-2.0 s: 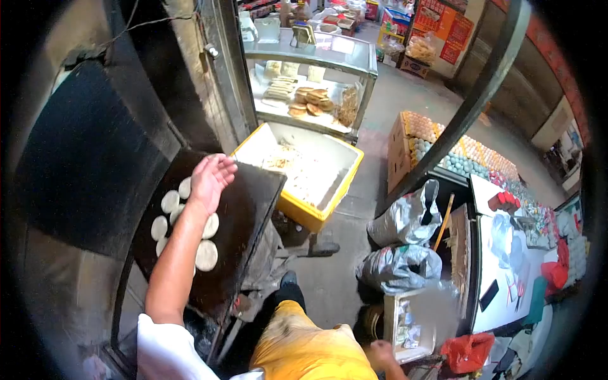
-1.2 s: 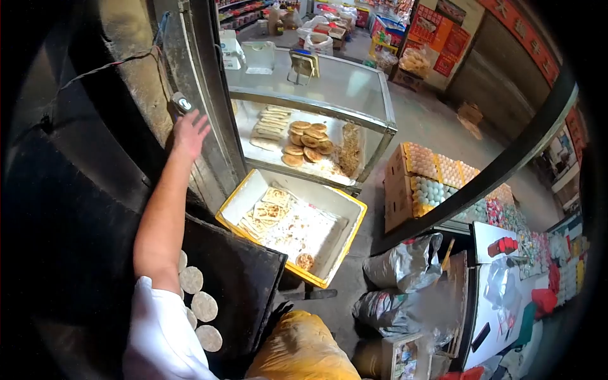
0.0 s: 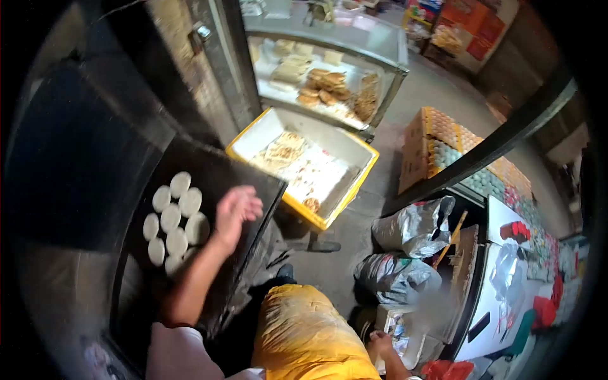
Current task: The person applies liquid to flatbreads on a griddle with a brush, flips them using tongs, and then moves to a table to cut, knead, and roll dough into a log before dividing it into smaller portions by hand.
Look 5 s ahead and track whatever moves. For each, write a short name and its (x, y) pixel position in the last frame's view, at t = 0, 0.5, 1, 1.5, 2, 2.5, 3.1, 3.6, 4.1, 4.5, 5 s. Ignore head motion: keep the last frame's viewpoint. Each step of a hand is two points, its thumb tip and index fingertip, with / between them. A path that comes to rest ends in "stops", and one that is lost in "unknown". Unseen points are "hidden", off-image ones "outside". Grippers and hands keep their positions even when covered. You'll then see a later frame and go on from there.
black griddle plate: (195, 228) (195, 228) (195, 228) (198, 230) (176, 274) (176, 307) (174, 315) (174, 297) (200, 231) (198, 227) (152, 280)
gray rag: hidden (163, 299) (157, 299) (160, 296) (149, 330) (154, 359) (153, 364) (150, 349) (163, 298) (165, 289) (165, 292)
left hand: (243, 195)/(251, 192) (217, 355)/(221, 353) (166, 306)/(158, 295) (166, 294)/(164, 294) (154, 329)/(153, 330) (148, 361)/(154, 362) (145, 363)/(152, 362) (141, 348)/(149, 346) (151, 293)/(158, 291) (157, 292)/(162, 291) (204, 368)/(204, 362)
right hand: (371, 336)/(370, 337) (375, 339)/(375, 336) (328, 368)/(331, 366) outside (286, 375)/(290, 372) (286, 369)/(289, 365) (290, 360)/(296, 357) (319, 335)/(319, 333) (330, 315)/(323, 314) (333, 315)/(333, 314) (327, 373)/(329, 373)

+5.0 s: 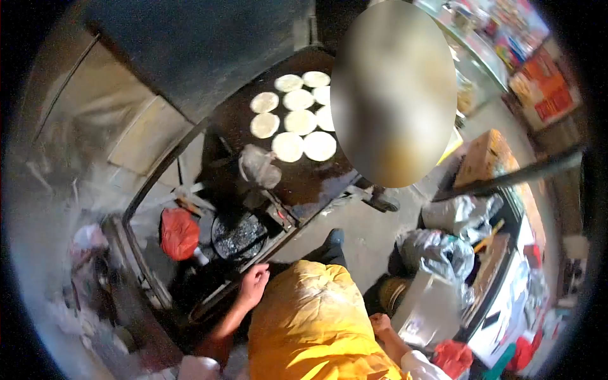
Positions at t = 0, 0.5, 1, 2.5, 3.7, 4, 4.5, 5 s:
round white container: (123, 339) hidden hidden (136, 340) (105, 330) stops
steel bowl: (104, 271) (104, 271) (104, 271) (104, 271) (104, 271) (105, 271) (121, 310) (159, 354)
orange-handled brush: hidden hidden hidden (109, 282) (109, 282) (109, 282) (142, 314) (172, 356)
left hand: (267, 273)/(266, 266) (250, 310)/(252, 310) (287, 338)/(286, 336) (140, 350)/(147, 346) (113, 311)/(119, 306) (108, 281)/(113, 279) (126, 323)/(129, 315) (147, 345)/(161, 341)
right hand: (370, 317)/(370, 319) (392, 293)/(392, 293) (402, 327)/(401, 327) (285, 327)/(287, 327) (204, 350)/(209, 348) (192, 343)/(196, 340) (129, 336)/(130, 323) (159, 373)/(155, 369)

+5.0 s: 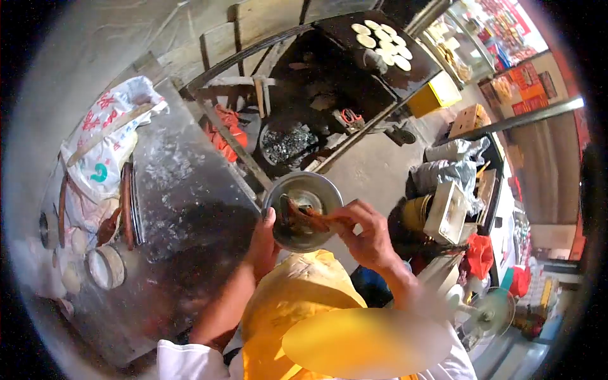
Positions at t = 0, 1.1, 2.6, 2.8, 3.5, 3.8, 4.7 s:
steel bowl: (303, 212) (442, 161) (427, 82) (419, 79) (400, 62) (401, 53) (387, 55)
orange-handled brush: (312, 219) (438, 185) (430, 91) (421, 87) (410, 58) (390, 52) (385, 42)
brown-handled brush: (295, 211) (427, 169) (420, 94) (412, 93) (393, 77) (393, 67) (379, 71)
left hand: (273, 207)/(286, 203) (431, 160)/(425, 164) (428, 93)/(419, 93) (419, 91)/(413, 92) (404, 74)/(393, 76) (403, 66)/(397, 66) (390, 67)/(380, 71)
right hand: (339, 223)/(337, 214) (467, 180)/(471, 177) (447, 77)/(442, 78) (442, 74)/(437, 74) (427, 52)/(422, 51) (413, 43)/(409, 44) (400, 35)/(397, 35)

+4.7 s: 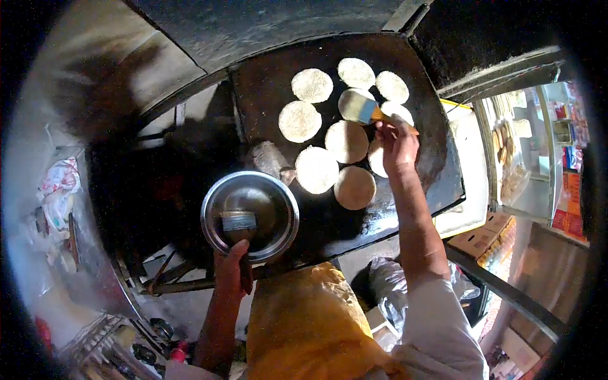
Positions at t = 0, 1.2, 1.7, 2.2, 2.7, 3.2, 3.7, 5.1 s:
steel bowl: (250, 218) (294, 216) (258, 203) (243, 199) (261, 212) (270, 229) (287, 238) (252, 218)
orange-handled brush: (374, 112) (409, 127) (361, 76) (311, 89) (313, 105) (400, 79) (393, 113) (396, 195)
brown-handled brush: (239, 231) (288, 228) (247, 213) (232, 211) (252, 225) (263, 245) (282, 255) (239, 230)
left hand: (244, 244)/(238, 233) (273, 240)/(272, 239) (245, 240)/(242, 228) (235, 233)/(226, 219) (248, 240)/(244, 232) (256, 253)/(246, 239) (269, 269)/(261, 246) (238, 240)/(242, 228)
right hand: (392, 118)/(387, 116) (411, 155)/(410, 144) (366, 101)/(362, 85) (318, 126)/(312, 109) (321, 148)/(314, 132) (390, 107)/(392, 89) (387, 154)/(386, 134) (381, 231)/(384, 219)

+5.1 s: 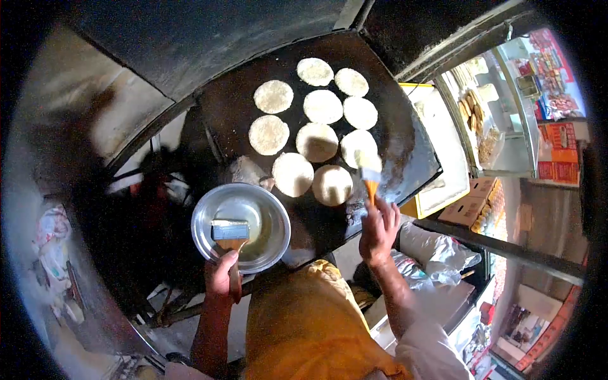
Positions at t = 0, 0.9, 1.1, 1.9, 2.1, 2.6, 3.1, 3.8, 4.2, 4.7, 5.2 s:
steel bowl: (240, 228) (220, 332) (177, 354) (82, 286) stops
orange-handled brush: (371, 180) (93, 301) (93, 301) (93, 301) (93, 301) (93, 301) (93, 301) (93, 301) hidden hidden hidden
brown-handled brush: (231, 240) hidden hidden (90, 317) (90, 317) (90, 317) hidden hidden hidden hidden hidden
long metal tongs: hidden (77, 293) (77, 293) (77, 293) (79, 291) (92, 296) (163, 376) (356, 364) (362, 297) (385, 272) (391, 259)
left hand: (232, 253)/(234, 242) (225, 342)/(224, 330) (197, 361)/(185, 354) (93, 306)/(92, 302) (91, 301)/(86, 296) (105, 313)/(103, 310) (176, 373)/(179, 370) (305, 372)/(307, 363) (300, 298)/(301, 286) (364, 248)/(361, 254) (369, 265)/(368, 267)
right hand: (364, 218)/(364, 205) (287, 365)/(288, 353) (311, 345)/(314, 330) (262, 366)/(267, 360) (254, 375)/(262, 368) (246, 371)/(252, 364) outside/(231, 369) (342, 371)/(336, 365) (356, 319)/(350, 316) (369, 294)/(366, 290) (382, 289)/(380, 283)

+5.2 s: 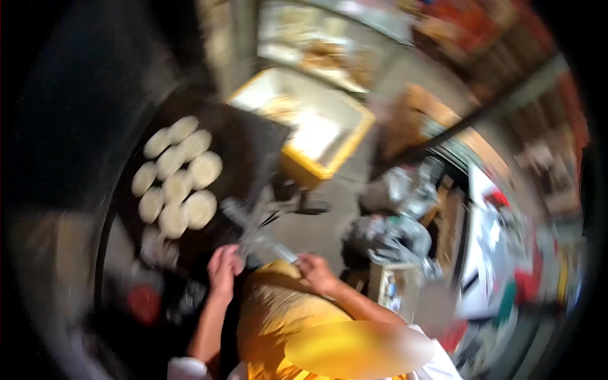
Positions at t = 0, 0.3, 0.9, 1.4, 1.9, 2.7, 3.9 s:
long metal tongs: (261, 233) (272, 225) (198, 175) (177, 170) (196, 186) (248, 185) (220, 221)
round flatbread: (177, 187) (177, 187) (177, 187) (177, 187) (177, 187) (171, 180) (161, 177)
left hand: (230, 248)/(237, 251) (211, 271)/(218, 270) (136, 186)/(145, 185) (152, 147)/(156, 151) (155, 183)/(157, 181) (178, 171)/(178, 167) (175, 202)/(177, 203)
right hand: (296, 263)/(293, 259) (307, 247)/(304, 247) (237, 188)/(237, 190) (213, 190)/(216, 196) (243, 204)/(242, 201) (290, 214)/(285, 212) (274, 242)/(268, 238)

